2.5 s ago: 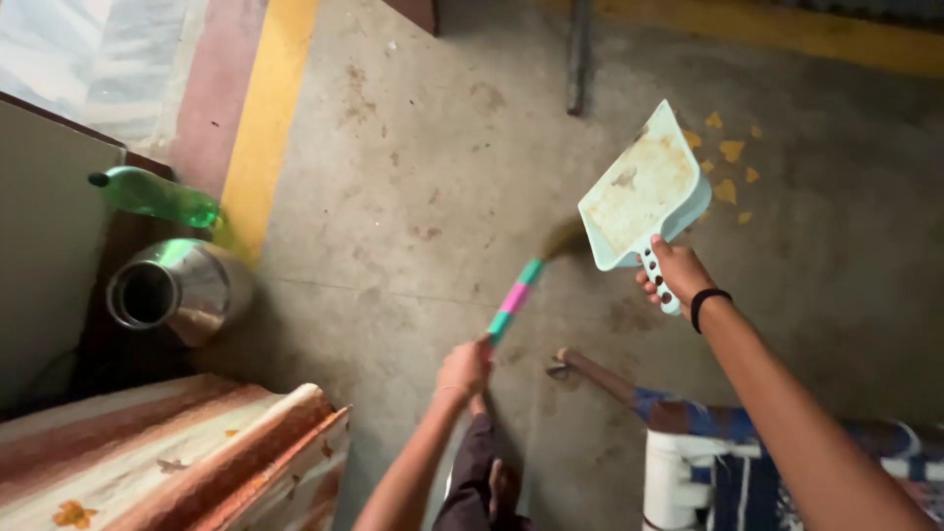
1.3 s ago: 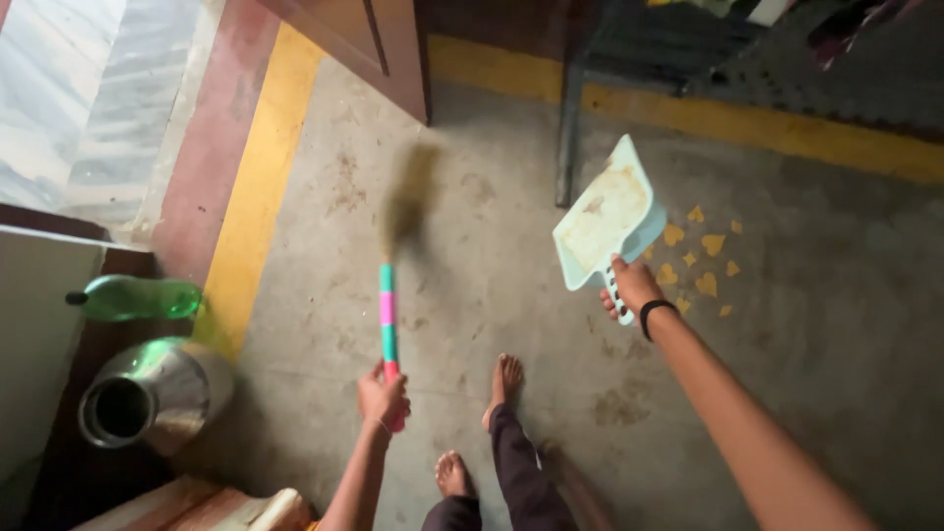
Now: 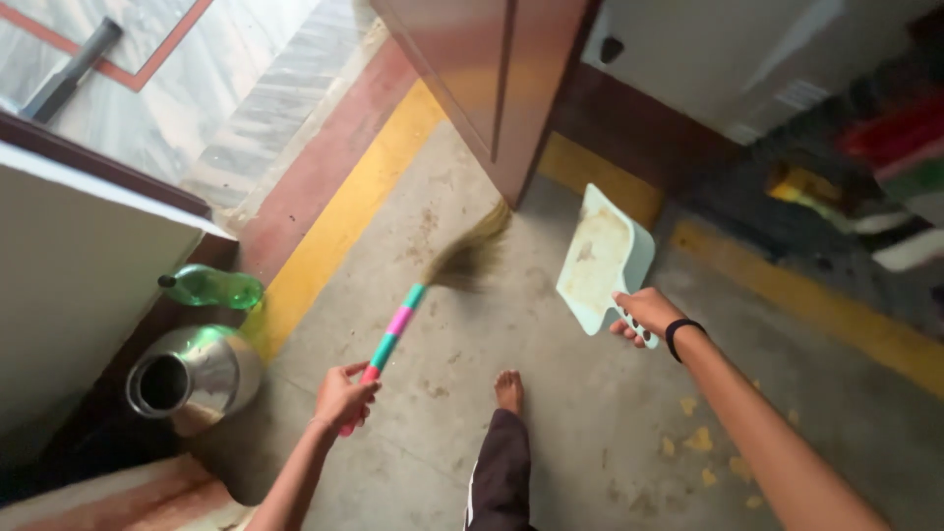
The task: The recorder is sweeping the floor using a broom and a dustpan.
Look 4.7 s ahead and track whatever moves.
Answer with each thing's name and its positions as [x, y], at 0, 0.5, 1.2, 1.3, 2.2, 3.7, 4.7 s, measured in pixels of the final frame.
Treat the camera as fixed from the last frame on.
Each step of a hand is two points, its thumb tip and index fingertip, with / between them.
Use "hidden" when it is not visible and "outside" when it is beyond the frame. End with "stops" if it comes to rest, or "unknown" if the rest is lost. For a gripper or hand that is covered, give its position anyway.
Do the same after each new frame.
grass broom with pink and teal handle: [413, 299] [331, 199] [350, 243] [352, 255] [380, 360] [438, 394] [438, 309]
mint green plastic dustpan: [605, 263] [524, 197] [495, 96] [490, 85] [514, 106] stops
brown wooden door: [487, 81] [487, 81] [558, 12] [555, 16] [544, 14] [529, 15] outside
left hand: [380, 385]/[377, 365] [350, 297]/[330, 284] [415, 355]/[387, 351] [433, 353]/[400, 354] [476, 314]/[487, 318] [465, 322]/[467, 325] [502, 270]/[506, 272]
right hand: [616, 294]/[616, 315] [560, 246]/[574, 238] [569, 131]/[562, 119] [563, 123]/[554, 116] [558, 128]/[549, 84] [571, 127]/[560, 83] [572, 135]/[560, 86]

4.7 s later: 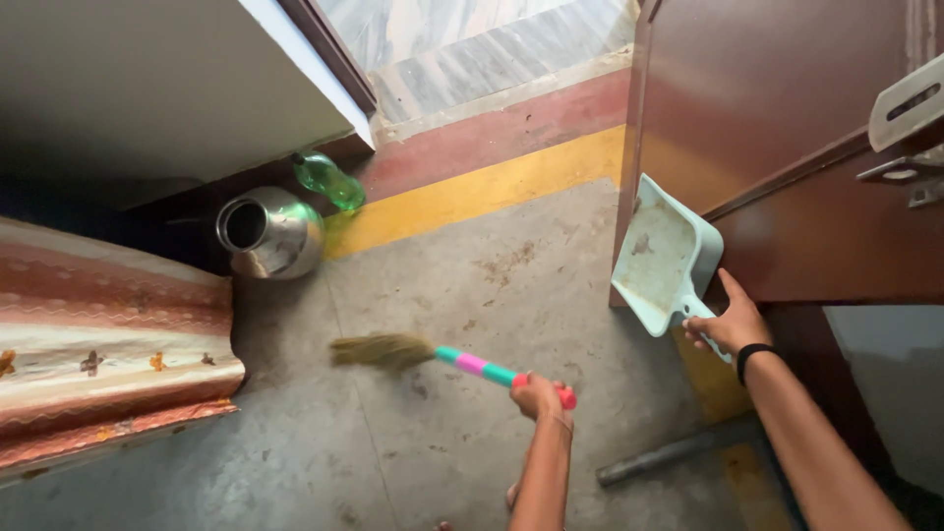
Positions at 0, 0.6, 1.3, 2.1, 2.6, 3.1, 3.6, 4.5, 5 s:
grass broom with pink and teal handle: [454, 357] [420, 248] [431, 83] [516, 133] [478, 89] [420, 179] [465, 71] [506, 116] [553, 323]
mint green plastic dustpan: [664, 258] [607, 247] [617, 178] [632, 169] [628, 169] [604, 178] [616, 210] [597, 324] [743, 355]
brown wooden door: [789, 148] [794, 157] [794, 157] [794, 157] [794, 157] [794, 157] [794, 157] [794, 157] [796, 168]
left hand: [530, 373]/[533, 376] [474, 326]/[473, 330] [407, 178]/[403, 182] [455, 165]/[458, 162] [439, 149]/[441, 148] [326, 202]/[346, 188] [375, 134]/[396, 112] [431, 175]/[438, 162] [464, 336]/[472, 339]
right hand: [689, 327]/[721, 271] [634, 276]/[629, 274] [660, 197]/[651, 203] [670, 191]/[662, 199] [665, 191]/[657, 197] [641, 192]/[633, 199] [649, 225]/[642, 229] [655, 343]/[670, 339] [753, 372]/[793, 313]

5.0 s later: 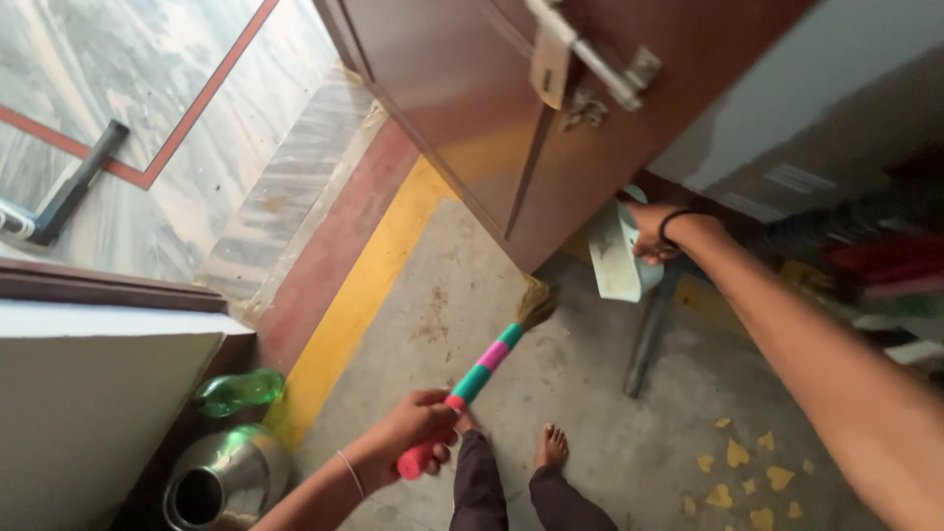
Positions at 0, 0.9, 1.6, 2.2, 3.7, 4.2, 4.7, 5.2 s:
grass broom with pink and teal handle: [501, 345] [568, 321] [550, 243] [470, 198] [451, 223] outside outside hidden
mint green plastic dustpan: [622, 248] [670, 254] [683, 223] [633, 186] [584, 195] [596, 165] [604, 56] outside
brown wooden door: [546, 111] [391, 109] [255, 150] stops
left hand: [456, 412]/[463, 407] [573, 431]/[565, 420] [559, 348]/[543, 333] [487, 257]/[478, 249] [482, 279]/[489, 285] [409, 39]/[401, 39] outside outside
right hand: [636, 254]/[623, 199] [673, 274]/[663, 229] [685, 240]/[671, 240] [644, 197]/[641, 201] [598, 208]/[595, 209] [617, 169]/[612, 172] [636, 71]/[620, 70] outside

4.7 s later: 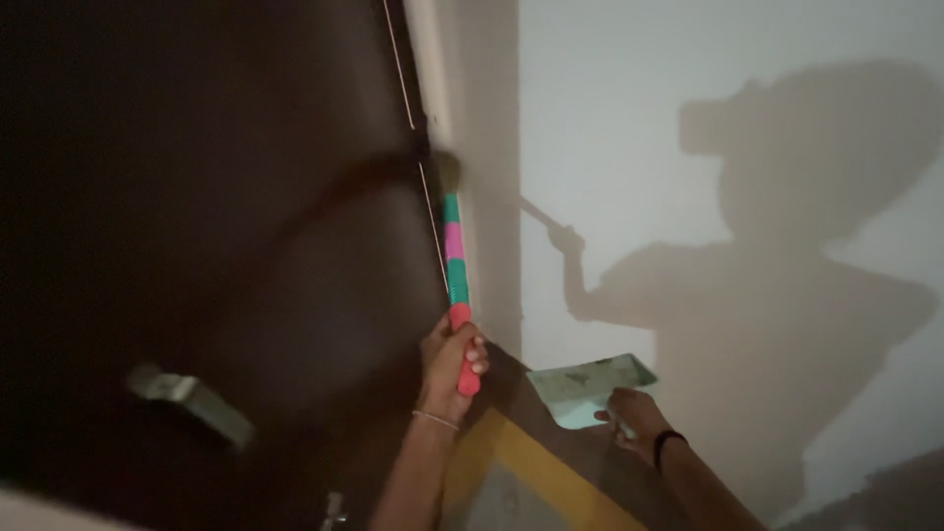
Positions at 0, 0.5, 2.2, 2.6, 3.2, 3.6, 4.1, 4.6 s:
grass broom with pink and teal handle: [453, 224] [497, 29] [497, 488] [503, 475] [513, 452] [454, 392] outside outside
mint green plastic dustpan: [590, 389] [608, 213] [574, 384] [573, 414] [603, 441] [598, 442] [544, 465] outside
brown wooden door: [214, 265] [214, 265] [214, 265] [214, 265] [214, 265] [214, 265] [214, 265] [259, 459]
left hand: [475, 329]/[472, 316] [531, 277]/[494, 224] outside unknown
right hand: [614, 406]/[606, 400] [640, 272]/[636, 244] [591, 416]/[585, 400] [582, 430]/[574, 424] [605, 458]/[599, 451] [611, 459]/[602, 455] [534, 486]/[535, 466] outside

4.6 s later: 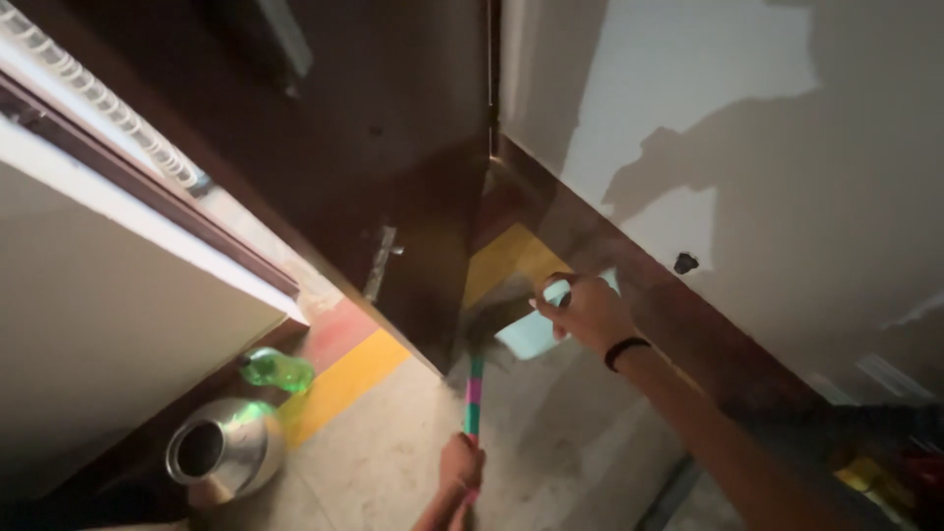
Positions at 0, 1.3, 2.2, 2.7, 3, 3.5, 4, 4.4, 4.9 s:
grass broom with pink and teal handle: [475, 372] [406, 411] [417, 382] [387, 250] [431, 307] [444, 266] [485, 333] [433, 205] [392, 143]
mint green plastic dustpan: [543, 323] [380, 383] [499, 345] [549, 317] [559, 256] [625, 225] [615, 172] [645, 160] [674, 199]
brown wooden door: [347, 148] [386, 177] [553, 185] [584, 167] [598, 144] [629, 145] [618, 113] [609, 97] [613, 126]
left hand: [478, 449]/[467, 444] [354, 422]/[359, 421] [359, 393]/[369, 396] [331, 317]/[343, 296] [329, 331]/[359, 320] [383, 316]/[401, 302] [405, 334]/[423, 329] [375, 236]/[376, 240] [325, 172]/[338, 164]
right hand: [532, 305]/[541, 300] [336, 335]/[371, 328] [487, 290]/[506, 309] [540, 263]/[564, 281] [558, 205]/[582, 227] [627, 168]/[650, 190] [633, 115]/[652, 135] [675, 105]/[688, 126] [700, 145]/[705, 166]

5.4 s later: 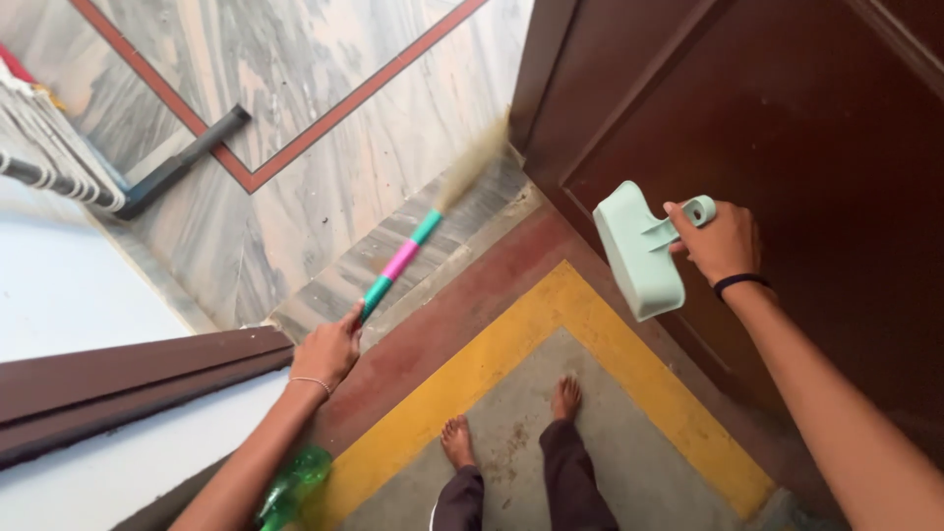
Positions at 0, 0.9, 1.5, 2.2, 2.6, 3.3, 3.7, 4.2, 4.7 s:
grass broom with pink and teal handle: [422, 233] [353, 264] [368, 286] [407, 239] [446, 295] [449, 275] [419, 155] [400, 234] [425, 201]
mint green plastic dustpan: [642, 248] [587, 159] [547, 180] [563, 158] [572, 133] [571, 129] [550, 109] [499, 84] [517, 73]
left hand: [359, 328]/[362, 299] [354, 414]/[332, 388] [427, 360]/[415, 357] [464, 287]/[464, 291] [511, 302]/[509, 306] [538, 266]/[536, 272] [463, 207]/[461, 214] [355, 297]/[355, 292] [359, 277]/[367, 268]
right hand: [669, 207]/[673, 217] [597, 128]/[592, 135] [550, 149]/[546, 155] [570, 130]/[565, 136] [584, 109]/[580, 114] [583, 106]/[579, 110] [567, 88]/[563, 92] [513, 59]/[511, 63] [534, 44]/[532, 49]

